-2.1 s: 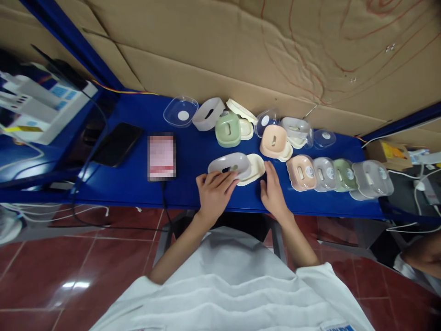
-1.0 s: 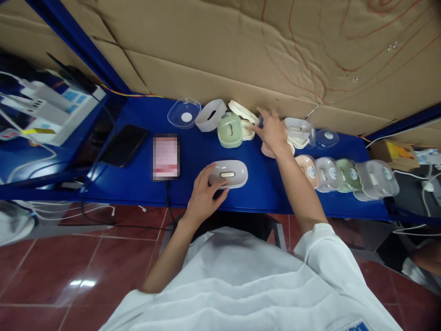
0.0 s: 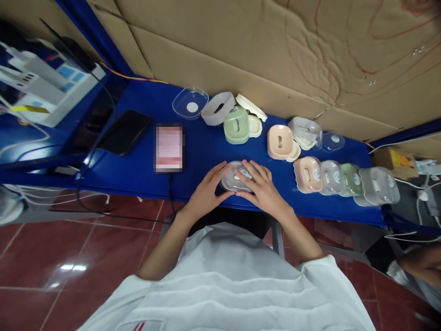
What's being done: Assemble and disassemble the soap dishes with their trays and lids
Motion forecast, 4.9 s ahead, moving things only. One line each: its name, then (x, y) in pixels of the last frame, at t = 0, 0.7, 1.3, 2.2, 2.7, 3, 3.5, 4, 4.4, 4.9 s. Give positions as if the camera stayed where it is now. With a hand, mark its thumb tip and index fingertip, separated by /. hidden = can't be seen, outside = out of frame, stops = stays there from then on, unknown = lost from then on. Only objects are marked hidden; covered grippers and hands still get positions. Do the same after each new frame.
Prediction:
gray slotted soap dish: (238, 179) (237, 180) (241, 180) (351, 175) stops
clear lid with sticker: (238, 175) (238, 176) (241, 177) (352, 172) stops
peach slotted soap dish: (280, 142) (280, 142) (280, 142) (280, 142) (259, 158) (237, 168) (255, 156) (256, 173) (247, 167) (244, 168)
cream soap tray: (294, 152) (294, 152) (294, 152) (294, 152) (294, 152) (286, 144) (258, 170) (258, 182) hidden hidden
left hand: (233, 190)/(231, 166) (234, 192)/(230, 167) (233, 192)/(231, 166) (231, 187)/(235, 176) (232, 189)/(236, 173) (230, 188)/(238, 177) (243, 173)/(251, 166) (242, 184)/(248, 180) (233, 185)/(239, 178) (232, 183)/(234, 179)
right hand: (237, 193)/(233, 171) (236, 196)/(226, 178) (245, 194)/(239, 171) (331, 176)/(359, 166) (265, 174)/(258, 165) (269, 164)/(275, 149) (259, 179)/(258, 162) (258, 189)/(252, 179) (268, 169)/(266, 154) (318, 130)/(323, 129)

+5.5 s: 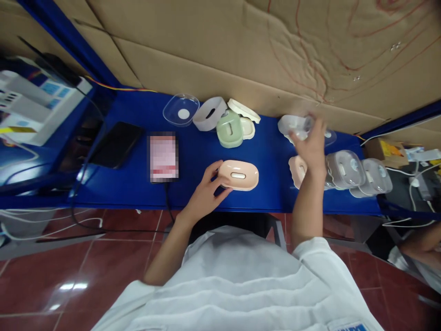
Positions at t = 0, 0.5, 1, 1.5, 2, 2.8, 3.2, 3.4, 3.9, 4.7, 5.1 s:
peach slotted soap dish: (238, 175) (236, 174) (236, 176) (238, 177) (238, 181) (292, 160) (283, 158) (274, 144) (273, 131) stops
clear lid with sticker: (305, 118) (235, 168) (237, 173) (238, 175) (239, 179) (294, 158) (284, 156) (276, 142) (274, 129) stops
gray slotted soap dish: (291, 126) (291, 126) (291, 126) (291, 126) (291, 126) (291, 126) (291, 126) (291, 126) (294, 130) (232, 172) (222, 168)
cream soap tray: (298, 141) (298, 141) (298, 141) (298, 141) (298, 141) (298, 141) (298, 141) (298, 141) (295, 141) (291, 140) (279, 142)
left hand: (229, 189)/(229, 183) (230, 190)/(218, 163) (229, 188)/(224, 163) (230, 192)/(227, 167) (232, 194)/(229, 170) (229, 191)/(232, 176) (229, 190)/(232, 179) (229, 191)/(232, 182) (229, 190)/(233, 182) (225, 190)/(231, 183) (219, 185)/(222, 177)
right hand: (286, 137)/(301, 119) (250, 188)/(234, 167) (242, 191)/(234, 176) (244, 195)/(233, 183) (243, 198)/(234, 186) (284, 175)/(292, 155) (279, 170)/(285, 150) (265, 152)/(272, 135) (294, 132)/(291, 125) (288, 148)/(292, 144) (274, 154)/(274, 149)

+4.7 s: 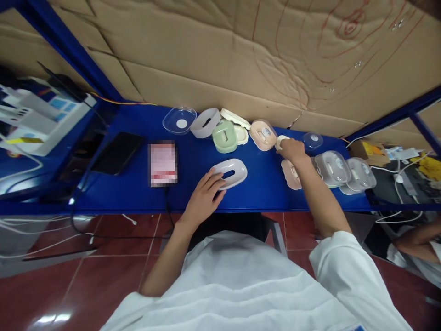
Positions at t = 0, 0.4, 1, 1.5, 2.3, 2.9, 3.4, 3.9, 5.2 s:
gray slotted soap dish: (229, 173) (220, 169) (206, 165) (210, 166) (213, 157) (214, 158) (237, 185) (234, 185) (231, 187)
cream soap tray: (283, 143) (270, 144) (233, 172) (233, 172) (236, 175) (237, 188) hidden hidden hidden
clear lid with sticker: (225, 132) (225, 132) (225, 132) (228, 136) (267, 173) (265, 170) (265, 170) (262, 169) (232, 185)
left hand: (223, 190)/(229, 184) (218, 186)/(220, 178) (209, 182)/(210, 173) (211, 183)/(214, 175) (222, 186)/(227, 178) (212, 178)/(214, 166) (228, 201)/(231, 195) (227, 201)/(226, 190) (231, 203)/(225, 179)
right hand: (281, 150)/(284, 146) (267, 155)/(267, 151) (235, 147)/(225, 143) (226, 142)/(226, 130) (266, 188)/(269, 173) (256, 192)/(252, 178) (245, 204)/(238, 193) (262, 183)/(263, 167) (239, 202)/(227, 191)

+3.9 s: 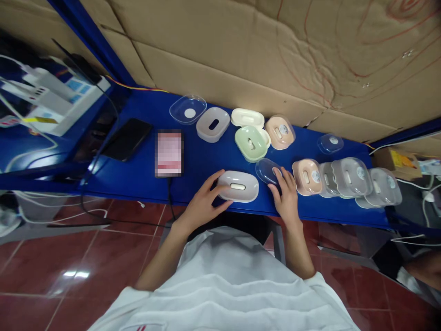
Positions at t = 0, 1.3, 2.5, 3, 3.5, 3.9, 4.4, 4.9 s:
gray slotted soap dish: (238, 186) (237, 188) (309, 136) (303, 138) stops
clear lid with sticker: (270, 172) (238, 186) (310, 133) (305, 135) stops
green slotted soap dish: (251, 143) (251, 143) (251, 143) (251, 143) (251, 143) (249, 146) (218, 178) (227, 180)
gray slotted soap dish: (213, 124) (213, 124) (213, 124) (213, 124) (213, 124) (213, 124) (209, 126) (228, 151)
clear lid with sticker: (331, 143) (331, 143) hidden (329, 141) (333, 143) (276, 163) (278, 168) (278, 168)
left hand: (229, 201)/(229, 190) (233, 204)/(229, 178) (230, 195)/(232, 176) (227, 192)/(232, 185) (228, 189)/(235, 179) (233, 169)/(248, 163) (220, 195)/(226, 180) (219, 198)/(226, 193)
right hand: (269, 187)/(272, 170) (241, 203)/(230, 190) (305, 142)/(320, 131) (323, 125)/(329, 130) (336, 116)/(346, 115) (266, 169)/(274, 157) (233, 138)/(217, 128) (233, 162)/(227, 157)

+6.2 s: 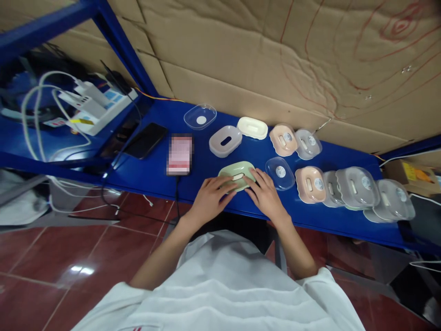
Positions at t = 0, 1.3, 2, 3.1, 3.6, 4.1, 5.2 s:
green slotted soap dish: (238, 176) (242, 181) (241, 183) (200, 119) stops
clear lid with sticker: (200, 116) (242, 177) (241, 179) (200, 115) stops
gray slotted soap dish: (225, 141) (225, 141) (225, 141) (225, 141) (227, 140) (221, 164) (241, 182)
cream soap tray: (252, 128) (252, 128) (252, 128) (252, 128) (254, 128) (251, 156) (241, 183)
left hand: (232, 191)/(238, 184) (237, 195)/(238, 174) (238, 196)/(239, 181) (203, 137)/(192, 111) (230, 162)/(230, 151) (218, 181)/(222, 174) (234, 194)/(234, 183)
right hand: (247, 190)/(242, 178) (252, 190)/(252, 171) (253, 195)/(252, 178) (255, 190)/(254, 175) (252, 153)/(253, 136) (247, 175)/(247, 162) (273, 180)/(271, 168)

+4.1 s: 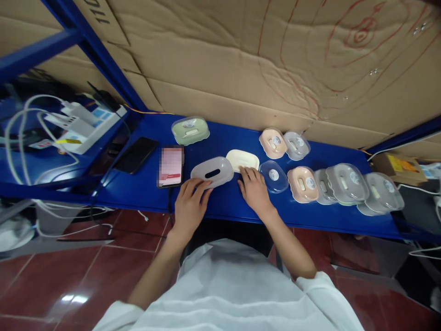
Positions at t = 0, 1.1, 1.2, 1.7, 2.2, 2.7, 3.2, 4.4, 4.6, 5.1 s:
peach slotted soap dish: (273, 144) (273, 144) (273, 144) (273, 144) (273, 144) (273, 144) (273, 144) (268, 142) (269, 139) (249, 139)
clear lid with sticker: (274, 142) (274, 142) (274, 142) (274, 142) (274, 142) (274, 142) (274, 142) (270, 139) (271, 136) (251, 136)
green slotted soap dish: (190, 131) (190, 131) (190, 131) (190, 131) (190, 131) (190, 131) (190, 131) (196, 136) (204, 140) (204, 141)
clear lid with sticker: (190, 128) (190, 128) (190, 128) (190, 128) (190, 128) (190, 128) (190, 128) (196, 131) (204, 136) (204, 136)
gray slotted soap dish: (212, 172) (234, 187) (237, 189) stops
cream soap tray: (243, 161) (233, 188) (236, 188) hidden hidden hidden hidden hidden hidden hidden
clear lid with sticker: (274, 177) (264, 171) (251, 173) (237, 185) stops
left hand: (210, 189)/(214, 181) (229, 201)/(227, 189) (233, 201)/(228, 178) (236, 203)/(231, 175) (237, 203)/(233, 175) (237, 202)/(231, 175) (237, 202)/(228, 172) (198, 140)/(195, 127) (203, 143)/(203, 131) (198, 136)/(202, 128)
right hand: (240, 180)/(239, 168) (265, 183)/(262, 171) (259, 186)/(253, 175) (243, 202)/(238, 186) (246, 202)/(248, 186) (244, 203)/(244, 184) (258, 192)/(261, 170) (258, 142)/(267, 132) (260, 145)/(271, 136) (248, 147)/(248, 135)

